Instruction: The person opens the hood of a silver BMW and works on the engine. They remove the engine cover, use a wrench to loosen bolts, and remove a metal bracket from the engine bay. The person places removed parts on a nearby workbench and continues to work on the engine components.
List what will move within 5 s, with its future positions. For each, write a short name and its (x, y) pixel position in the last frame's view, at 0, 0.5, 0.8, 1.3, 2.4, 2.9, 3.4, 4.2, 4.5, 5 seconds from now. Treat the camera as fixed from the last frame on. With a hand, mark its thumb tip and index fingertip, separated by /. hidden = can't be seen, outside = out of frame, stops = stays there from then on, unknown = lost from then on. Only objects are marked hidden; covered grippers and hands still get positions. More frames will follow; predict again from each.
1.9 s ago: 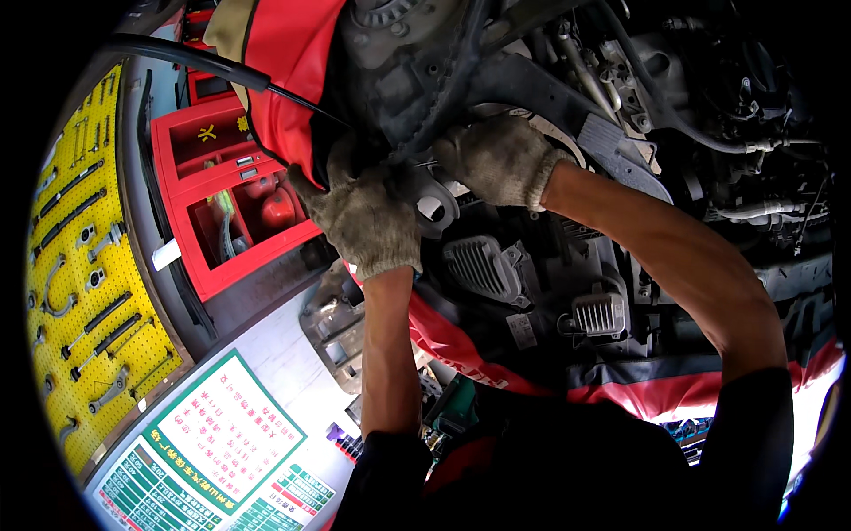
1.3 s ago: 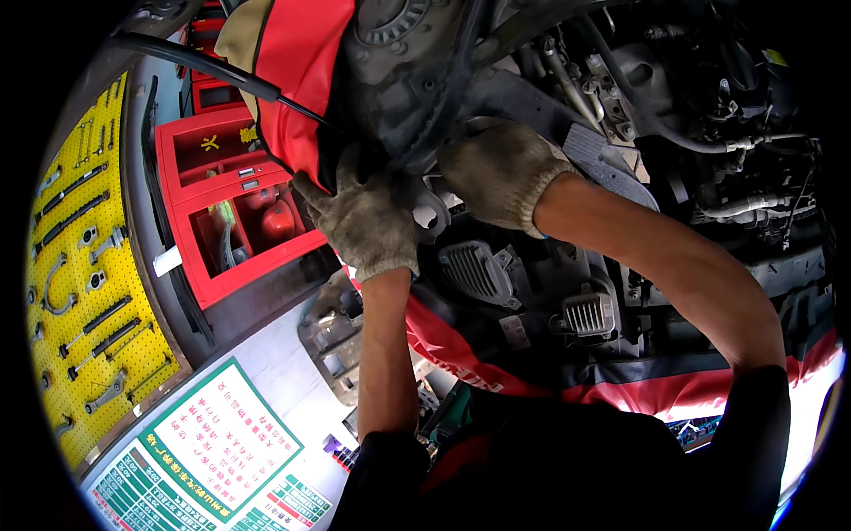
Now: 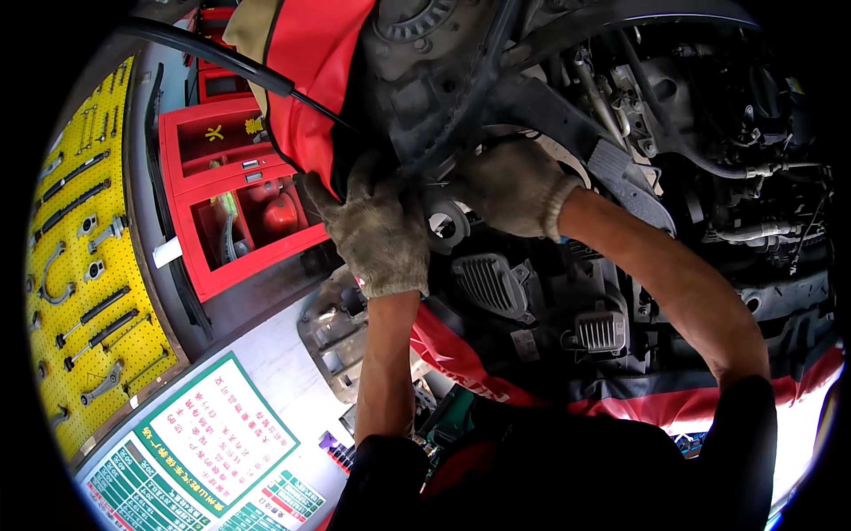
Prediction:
small thin screwdriver: (441, 185) (446, 175) (449, 168) (422, 191) (399, 484) (371, 492) (345, 482) (295, 434) (303, 427) (311, 384)
small black plastic clip: hidden hidden hidden hidden (409, 489) (381, 494) (362, 497) (306, 443) (315, 431) hidden
left hand: (407, 187)/(400, 176) (393, 194)/(383, 181) (349, 216)/(340, 209) (371, 290)/(364, 282) (423, 489)/(403, 491) (386, 497)/(381, 488) (363, 503)/(361, 492) (306, 447)/(309, 441) (316, 434)/(317, 430) (377, 442)/(378, 441)
right hand: (453, 186)/(462, 187) (442, 178)/(460, 179) (470, 182)/(453, 163) (450, 169)/(438, 169) (407, 490)/(421, 483) (382, 498)/(383, 488) (361, 490)/(359, 485) (305, 440)/(304, 440) (312, 433)/(312, 431) (319, 389)/(319, 384)

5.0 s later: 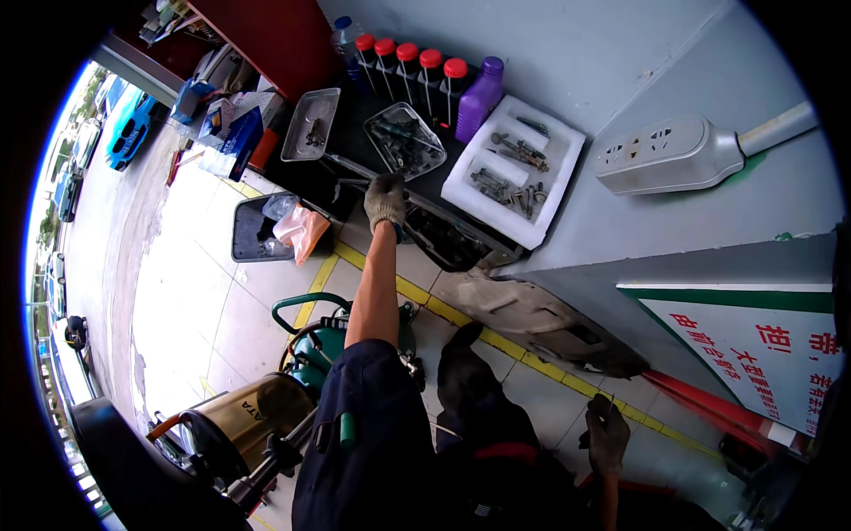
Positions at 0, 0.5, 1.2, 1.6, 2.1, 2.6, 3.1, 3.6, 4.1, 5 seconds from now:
small thin screwdriver: (609, 408) (594, 435) hidden hidden outside outside outside outside outside outside
left hand: (398, 180)/(396, 177) (418, 160)/(412, 154) (447, 242)/(449, 247) (559, 479)/(560, 472) outside outside outside outside outside outside
right hand: (592, 412)/(595, 402) (577, 437)/(583, 425) (551, 481)/(554, 474) outside outside outside outside outside outside outside

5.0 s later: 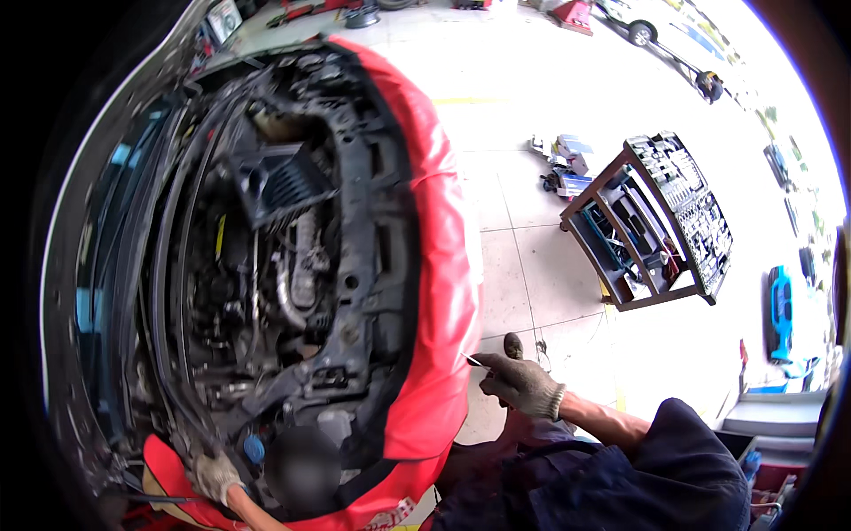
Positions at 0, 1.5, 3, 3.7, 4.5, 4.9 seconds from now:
small thin screwdriver: (476, 362) (380, 47) (276, 78) (276, 77) (271, 80) hidden
left hand: (214, 444)/(193, 442) (395, 43)/(393, 52) (288, 73)/(277, 77) (286, 75)/(275, 80) (280, 76)/(273, 79) (276, 77)/(272, 80)
right hand: (486, 384)/(478, 361) (403, 53)/(387, 40) (320, 54)/(311, 49) stops

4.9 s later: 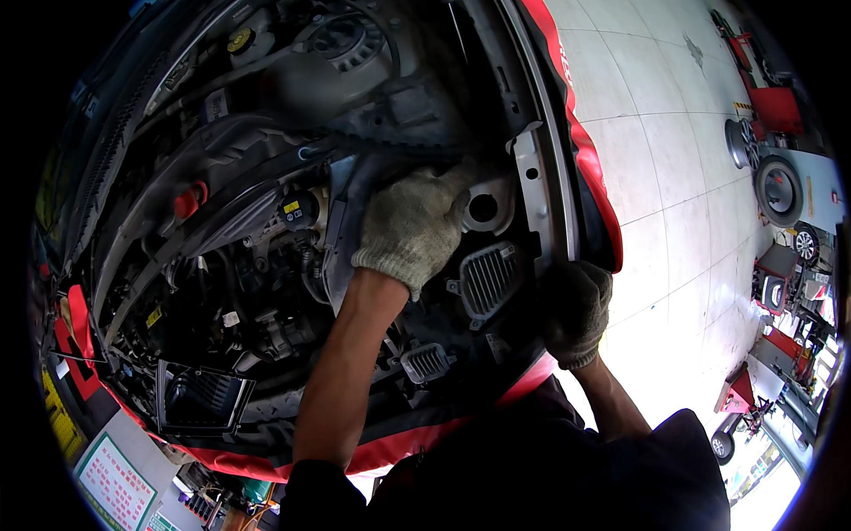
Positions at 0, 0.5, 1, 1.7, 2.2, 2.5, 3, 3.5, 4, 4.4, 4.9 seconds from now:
left hand: (464, 194)/(468, 168) (454, 177)/(460, 166) (461, 175)/(468, 164) (463, 177)/(469, 167) (454, 177)/(461, 163) (451, 179)/(459, 165) (457, 177)/(464, 160) (470, 172)/(480, 153) (469, 174)/(481, 153) (466, 177)/(471, 161) (462, 174)/(460, 169)
right hand: (551, 285)/(562, 265) (550, 283)/(561, 263) (554, 279)/(562, 258) (557, 277)/(562, 258) (554, 277)/(562, 259) (555, 278)/(563, 259) (535, 219)/(531, 189) (510, 134)/(512, 131) (510, 139)/(511, 136) (513, 131)/(510, 125) (503, 134)/(500, 124)

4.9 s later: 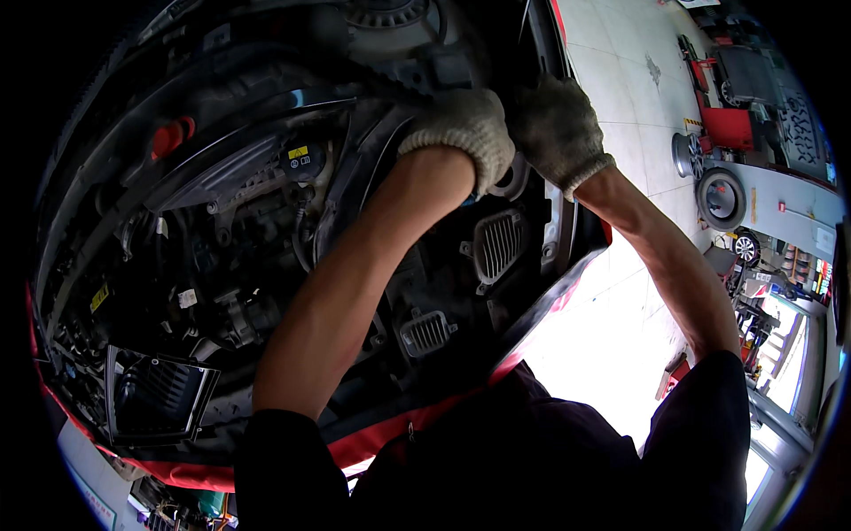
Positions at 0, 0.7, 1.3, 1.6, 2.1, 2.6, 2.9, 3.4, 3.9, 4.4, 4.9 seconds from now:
left hand: (472, 151)/(467, 147) (485, 140)/(484, 140) (489, 143)/(494, 138) (489, 145)/(495, 136) (486, 142)/(496, 134) (487, 140)/(492, 133) (488, 143)/(495, 134) (488, 145)/(497, 134) (477, 147)/(488, 135) (489, 142)/(479, 142) (467, 149)/(465, 150)

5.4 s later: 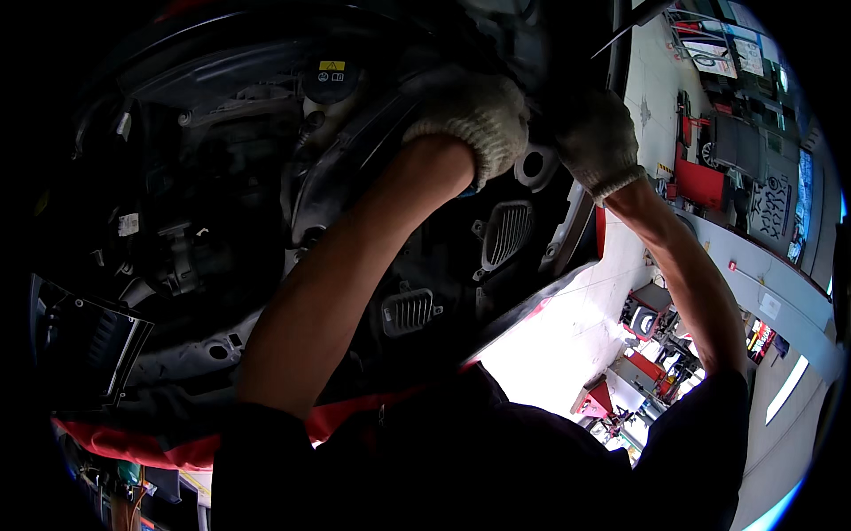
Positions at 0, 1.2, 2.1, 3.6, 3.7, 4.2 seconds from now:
small thin screwdriver: hidden hidden (476, 166) (576, 109) (578, 110) (504, 119)
left hand: (505, 131)/(500, 135) (527, 109)/(525, 102) (461, 188)/(459, 170) (533, 112)/(536, 104) (530, 112)/(538, 105) (498, 126)/(474, 109)
right hand: (556, 119)/(561, 114) (546, 115)/(550, 102) (549, 125)/(555, 122) (617, 142)/(622, 125) (616, 158)/(622, 141) (591, 214)/(590, 200)

